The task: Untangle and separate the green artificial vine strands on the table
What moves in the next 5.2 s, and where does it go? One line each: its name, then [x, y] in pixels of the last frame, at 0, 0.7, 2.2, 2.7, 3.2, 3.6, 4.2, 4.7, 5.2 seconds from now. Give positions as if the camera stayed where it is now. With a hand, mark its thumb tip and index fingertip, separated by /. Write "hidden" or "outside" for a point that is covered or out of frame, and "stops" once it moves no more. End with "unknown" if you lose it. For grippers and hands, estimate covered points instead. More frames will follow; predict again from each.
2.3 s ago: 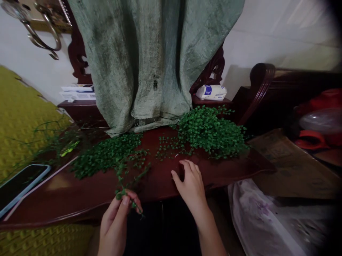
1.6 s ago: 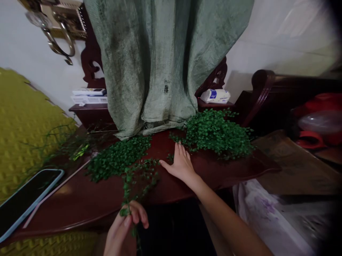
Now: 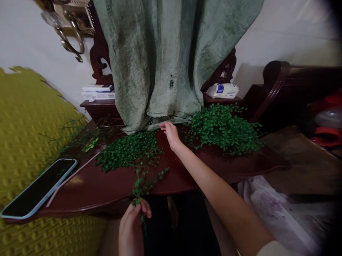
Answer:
green artificial vine sprig: [143, 183] [162, 175] [164, 171] [165, 174] stops
left hand: [141, 202]/[145, 213] [174, 191]/[175, 191] [181, 185]/[181, 189] [182, 187]/[183, 191] [184, 188]/[183, 194] [183, 187]/[183, 192] [178, 193]/[184, 192] [180, 192]/[184, 183] [184, 192]/[185, 190]
right hand: [165, 122]/[159, 126] [195, 176]/[190, 179] unknown

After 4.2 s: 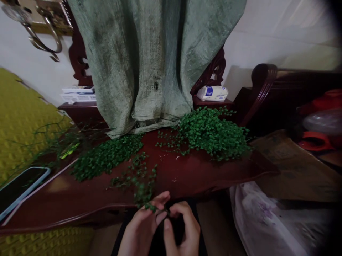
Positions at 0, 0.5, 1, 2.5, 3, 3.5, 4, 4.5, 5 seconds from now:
green artificial vine sprig: [142, 186] [141, 186] [142, 186] [143, 190] [142, 192] [142, 194] [139, 197] [141, 199] [141, 203]
left hand: [152, 208]/[161, 206] [155, 206]/[163, 194] [160, 206]/[164, 203] [161, 208]/[165, 203] [161, 209]/[165, 208] [165, 212]/[167, 215] [164, 212]/[167, 214] [157, 222]/[151, 217] [152, 230]/[147, 219]
right hand: [167, 218]/[167, 214] [165, 210]/[156, 202] [167, 209]/[161, 209] [159, 231]/[142, 249] [226, 204]/[223, 197] [156, 165]/[158, 158] [161, 161]/[158, 160] [168, 183]/[166, 177] [168, 222]/[165, 215]

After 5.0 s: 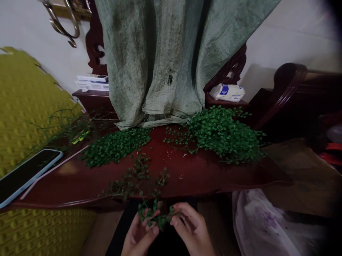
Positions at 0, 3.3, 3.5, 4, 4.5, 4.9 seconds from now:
green artificial vine sprig: [147, 196] [165, 219] [167, 220] [168, 226] [143, 205] [144, 169]
left hand: [157, 223]/[151, 211] [164, 209]/[160, 205] [162, 210]/[159, 207] [166, 219]/[160, 221] [129, 186]/[128, 187] [150, 135]/[152, 137]
right hand: [173, 217]/[170, 210] [154, 174]/[160, 149] [154, 173]/[152, 160] [144, 143]/[141, 140] [143, 132]/[141, 132] [157, 128]/[157, 129]

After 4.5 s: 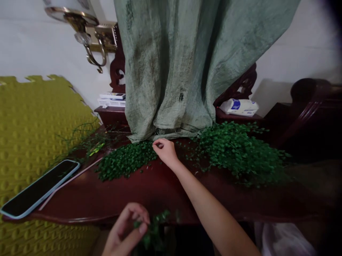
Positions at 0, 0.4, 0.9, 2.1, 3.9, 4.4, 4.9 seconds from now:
green artificial vine sprig: [154, 231] [154, 186] [152, 193] [148, 187] [155, 195] [166, 183] [160, 196]
left hand: [141, 206]/[139, 207] [161, 150]/[163, 152] [160, 152]/[159, 150] [143, 137]/[140, 138] [162, 165]/[157, 172] [168, 169]/[163, 176] [168, 171]/[164, 175]
right hand: [154, 146]/[152, 146] [169, 143]/[168, 143] [162, 149]/[161, 150] [193, 132]/[189, 129] [157, 172]/[157, 173] unknown

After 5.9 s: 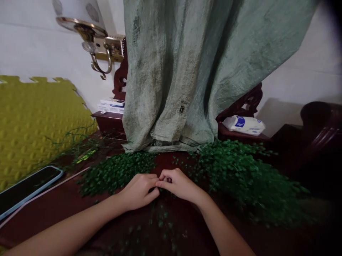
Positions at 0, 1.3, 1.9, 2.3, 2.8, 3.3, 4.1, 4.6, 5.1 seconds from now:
green artificial vine sprig: [156, 224] [152, 220] [151, 222] [149, 224] [150, 228] [150, 225] [143, 224] [150, 219] [157, 210]
left hand: [156, 188]/[155, 193] [154, 187]/[151, 195] [155, 189]/[153, 196] [155, 193]/[152, 198] [155, 191]/[152, 197] [154, 185]/[152, 191] [151, 192]/[147, 201] [154, 193]/[152, 202] [155, 195]/[154, 201]
right hand: [156, 184]/[160, 185] [191, 152]/[191, 154] [197, 148]/[197, 149] unknown

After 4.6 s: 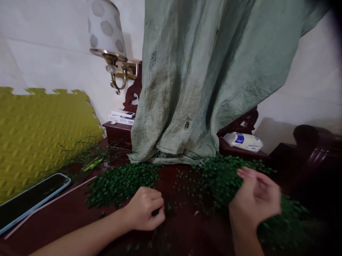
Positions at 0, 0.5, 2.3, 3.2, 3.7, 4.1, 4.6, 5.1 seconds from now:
green artificial vine sprig: [158, 235] [165, 225] [201, 207] [183, 219] [186, 242] [189, 242] [188, 240] [186, 234]

